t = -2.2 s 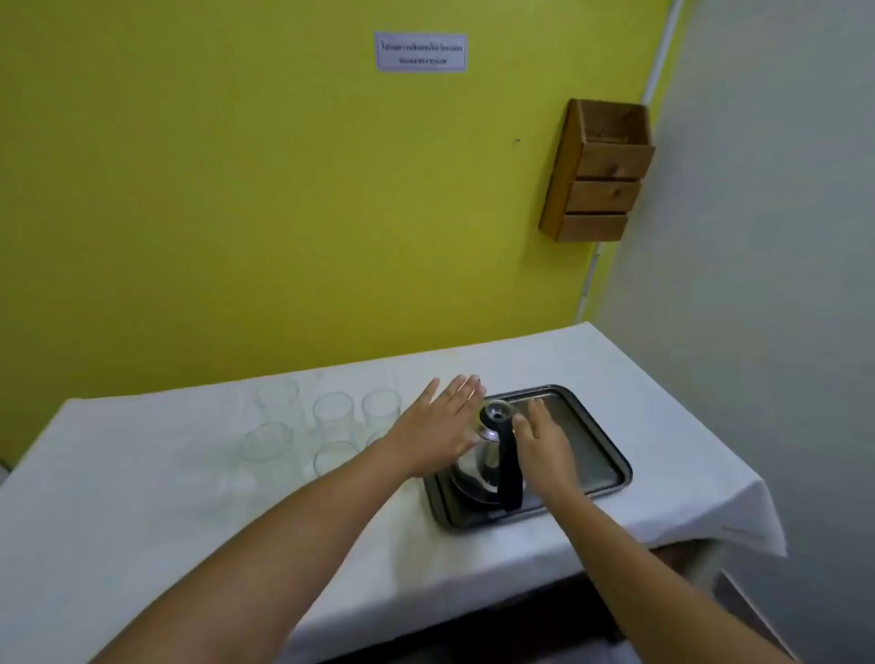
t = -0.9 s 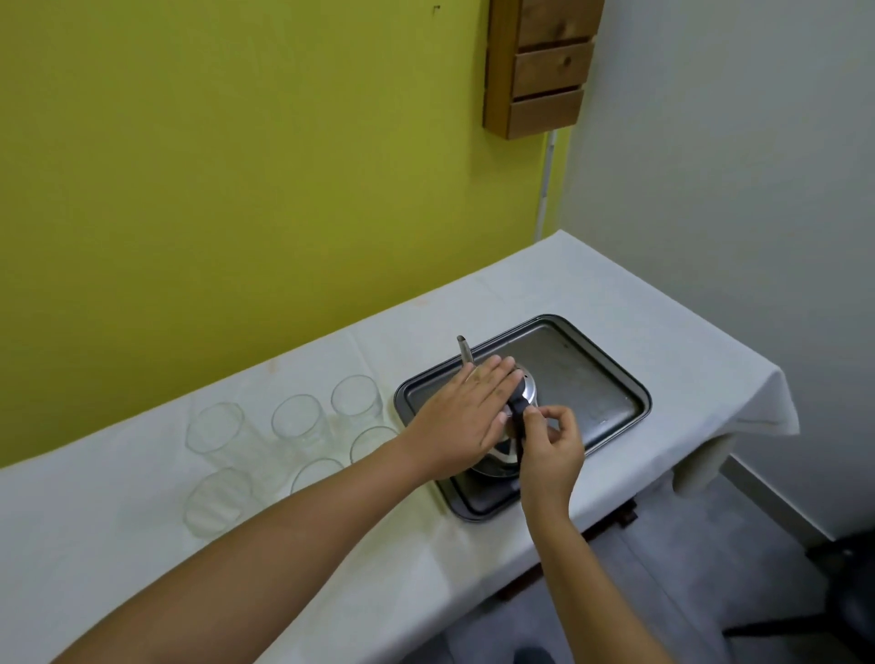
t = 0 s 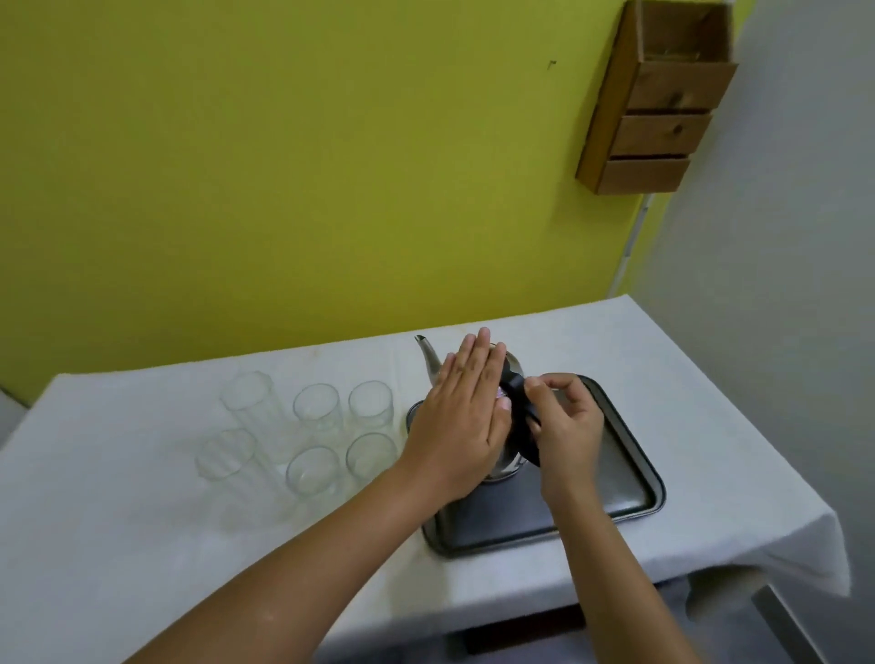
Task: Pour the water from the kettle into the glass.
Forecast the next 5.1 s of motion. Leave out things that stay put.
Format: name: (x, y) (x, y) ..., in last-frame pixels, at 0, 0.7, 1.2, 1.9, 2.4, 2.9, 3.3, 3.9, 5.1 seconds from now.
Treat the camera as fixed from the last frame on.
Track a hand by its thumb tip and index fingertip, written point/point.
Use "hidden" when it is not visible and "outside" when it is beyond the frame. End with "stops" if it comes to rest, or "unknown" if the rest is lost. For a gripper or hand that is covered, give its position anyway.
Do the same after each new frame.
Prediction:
steel kettle with black handle: (489, 418) (335, 409) (331, 409) (327, 406) (329, 403) (324, 389) (321, 382) (322, 373) (333, 382)
left hand: (502, 391)/(498, 335) (332, 360)/(308, 317) (313, 364)/(288, 326) (312, 362)/(283, 326) (301, 363)/(274, 330) (291, 357)/(260, 323) (288, 357)/(253, 323) (287, 354)/(251, 320) (308, 352)/(276, 316)
right hand: (529, 380)/(530, 390) (353, 335)/(360, 348) (314, 332)/(329, 343) (306, 327)/(323, 341) (302, 323)/(311, 335) (289, 312)/(301, 320) (281, 309)/(294, 318) (280, 302)/(298, 314) (309, 307)/(319, 318)

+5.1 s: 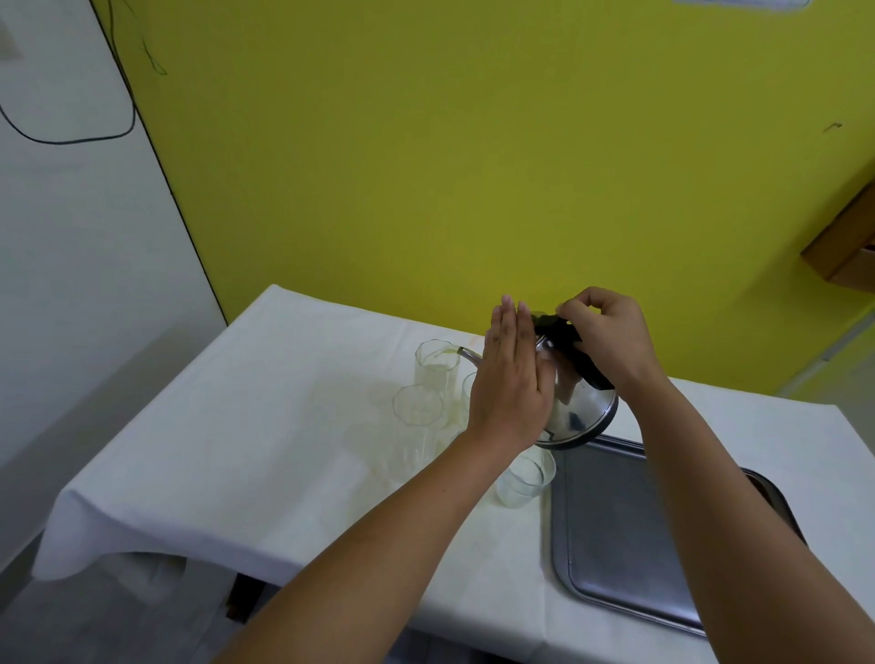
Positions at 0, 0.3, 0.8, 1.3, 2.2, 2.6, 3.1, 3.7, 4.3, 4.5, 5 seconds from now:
steel kettle with black handle: (561, 385) (554, 387) (571, 394) (632, 432) (623, 436) (624, 440) (620, 432) (617, 428) (668, 466) (659, 471) (660, 469)
left hand: (538, 347)/(518, 304) (550, 347)/(537, 298) (576, 351)/(569, 299) (617, 386)/(599, 335) (601, 390)/(578, 346) (601, 392)/(581, 346) (619, 385)/(606, 333) (634, 385)/(627, 331) (659, 416)/(641, 368) (643, 419)/(624, 375) (636, 425)/(614, 380)
right hand: (561, 307)/(560, 320) (580, 317)/(580, 332) (614, 331)/(618, 345) (647, 352)/(641, 365) (625, 357)/(623, 371) (628, 359)/(626, 373) (653, 362)/(647, 374) (670, 375)/(672, 387) (692, 391)/(681, 404) (673, 395)/(667, 408) (666, 392)/(664, 409)

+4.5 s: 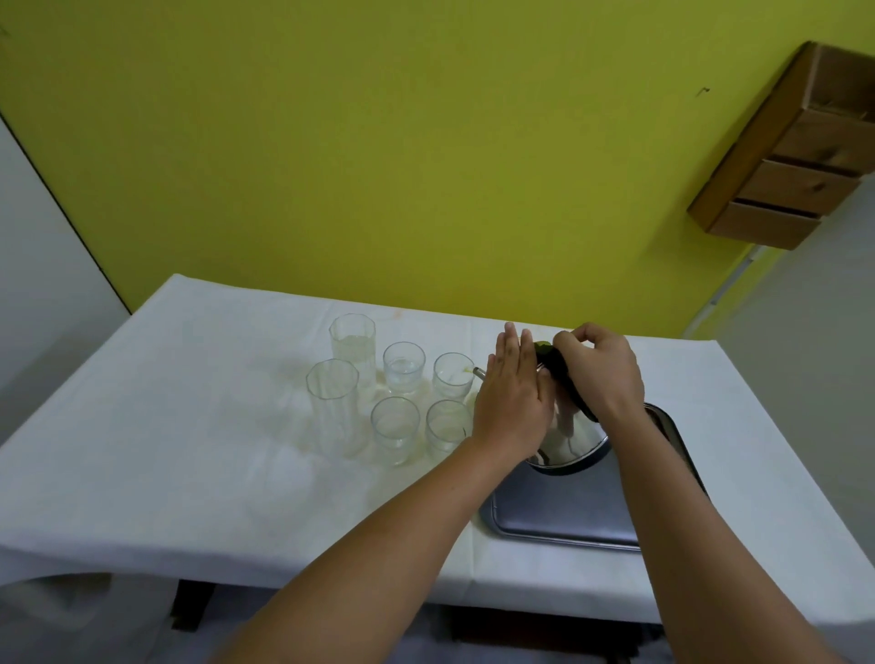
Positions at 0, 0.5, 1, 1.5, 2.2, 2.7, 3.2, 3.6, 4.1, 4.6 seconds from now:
steel kettle with black handle: (556, 409) (558, 408) (554, 400) (563, 415) (553, 406) (469, 395) (445, 394) (440, 380) (446, 373) (445, 368)
left hand: (540, 365)/(523, 327) (536, 372)/(516, 333) (528, 364)/(511, 324) (550, 378)/(537, 334) (554, 371)/(547, 317) (462, 347)/(435, 294) (410, 361)/(378, 317) (399, 359)/(363, 316) (402, 353)/(374, 310) (406, 347)/(376, 303)
right hand: (563, 339)/(560, 353) (558, 338)/(558, 354) (551, 328)/(553, 343) (584, 350)/(577, 365) (589, 347)/(590, 360) (487, 319)/(494, 336) (425, 314)/(431, 325) (406, 304)/(415, 318) (413, 294)/(421, 306) (412, 291)/(422, 302)

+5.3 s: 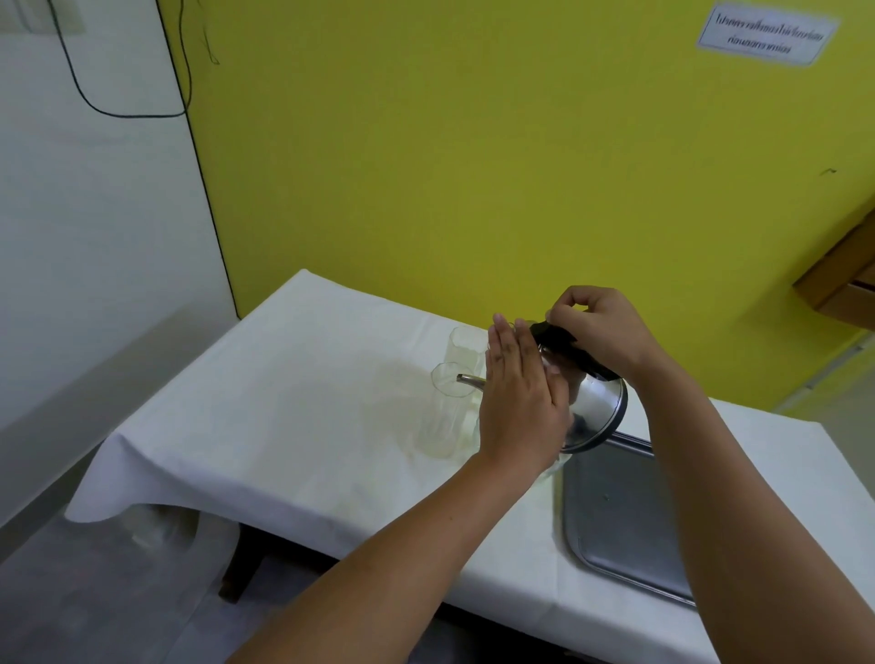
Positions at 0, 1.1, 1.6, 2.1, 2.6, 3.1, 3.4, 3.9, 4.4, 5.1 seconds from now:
steel kettle with black handle: (565, 387) (579, 358) (575, 352) (571, 355) (577, 357) (589, 376) (593, 398) (625, 412) (635, 433) (631, 428)
left hand: (540, 364)/(514, 321) (550, 352)/(513, 314) (542, 351)/(509, 313) (536, 356)/(498, 318) (540, 358)/(502, 319) (555, 366)/(524, 323) (566, 373)/(543, 324) (599, 387)/(583, 333) (593, 418)/(567, 369) (590, 427)/(565, 379)
right hand: (549, 314)/(553, 327) (538, 293)/(545, 304) (532, 290)/(541, 300) (527, 296)/(532, 304) (532, 296)/(537, 305) (557, 306)/(564, 319) (589, 321)/(588, 336) (631, 334)/(628, 350) (600, 356)/(607, 368) (590, 363)/(601, 375)

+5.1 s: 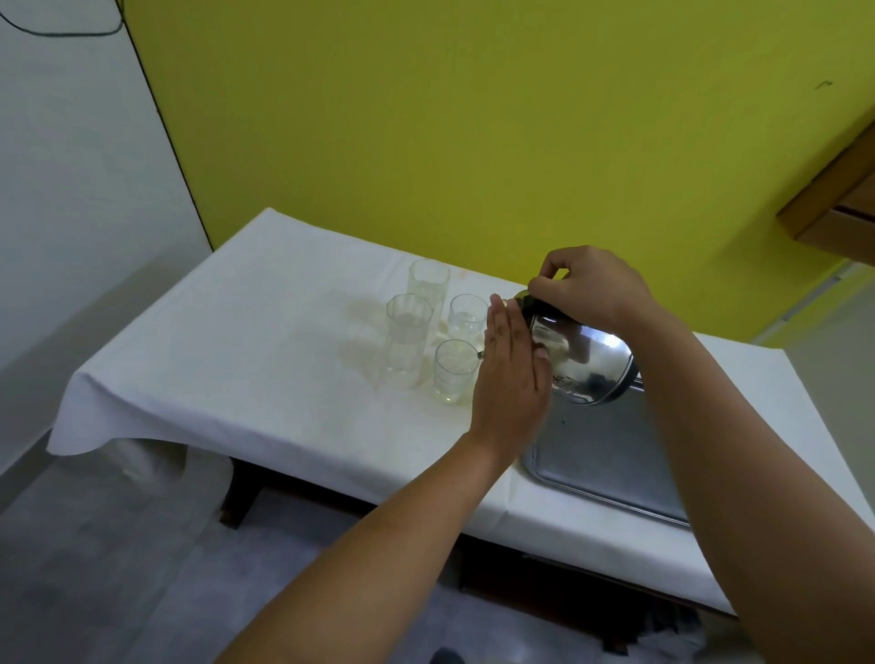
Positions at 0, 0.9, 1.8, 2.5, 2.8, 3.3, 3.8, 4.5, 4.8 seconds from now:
steel kettle with black handle: (571, 348) (596, 371) (632, 383) (636, 364) (633, 359) (626, 347) (619, 341) (615, 342) (607, 337)
left hand: (532, 348)/(510, 303) (574, 345)/(565, 291) (597, 375)/(571, 324) (598, 369)/(569, 322) (598, 369)/(566, 324) (594, 363)/(559, 319) (593, 360)/(555, 319) (591, 363)/(552, 324) (584, 365)/(543, 323)
right hand: (534, 285)/(545, 297) (612, 297)/(612, 313) (609, 312)/(611, 325) (594, 300)/(612, 312) (590, 299)/(602, 310) (580, 294)/(594, 305) (566, 294)/(581, 298) (561, 298)/(575, 300) (548, 298)/(565, 299)

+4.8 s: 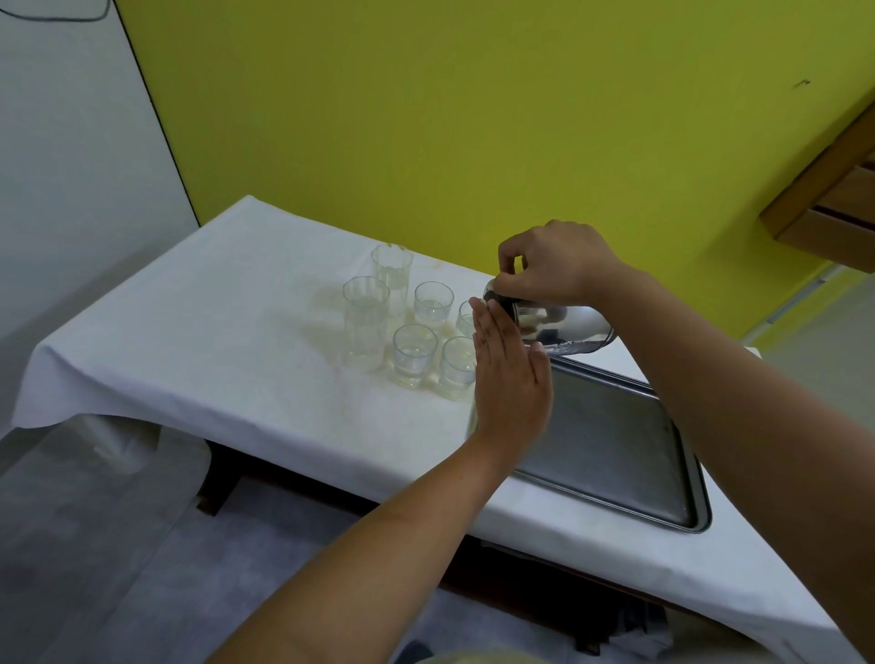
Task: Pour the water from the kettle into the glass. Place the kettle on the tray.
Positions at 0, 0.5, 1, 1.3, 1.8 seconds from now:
steel kettle with black handle: (548, 318) (574, 354) (566, 406) (559, 403) (553, 408)
left hand: (526, 345)/(488, 303) (546, 354)/(523, 304) (561, 378)/(572, 330) (555, 379)/(577, 338) (544, 399)/(571, 357)
right hand: (491, 278)/(510, 280) (564, 296)/(565, 310) (622, 374)/(606, 384) (604, 391)/(592, 399) (582, 418)/(568, 418)

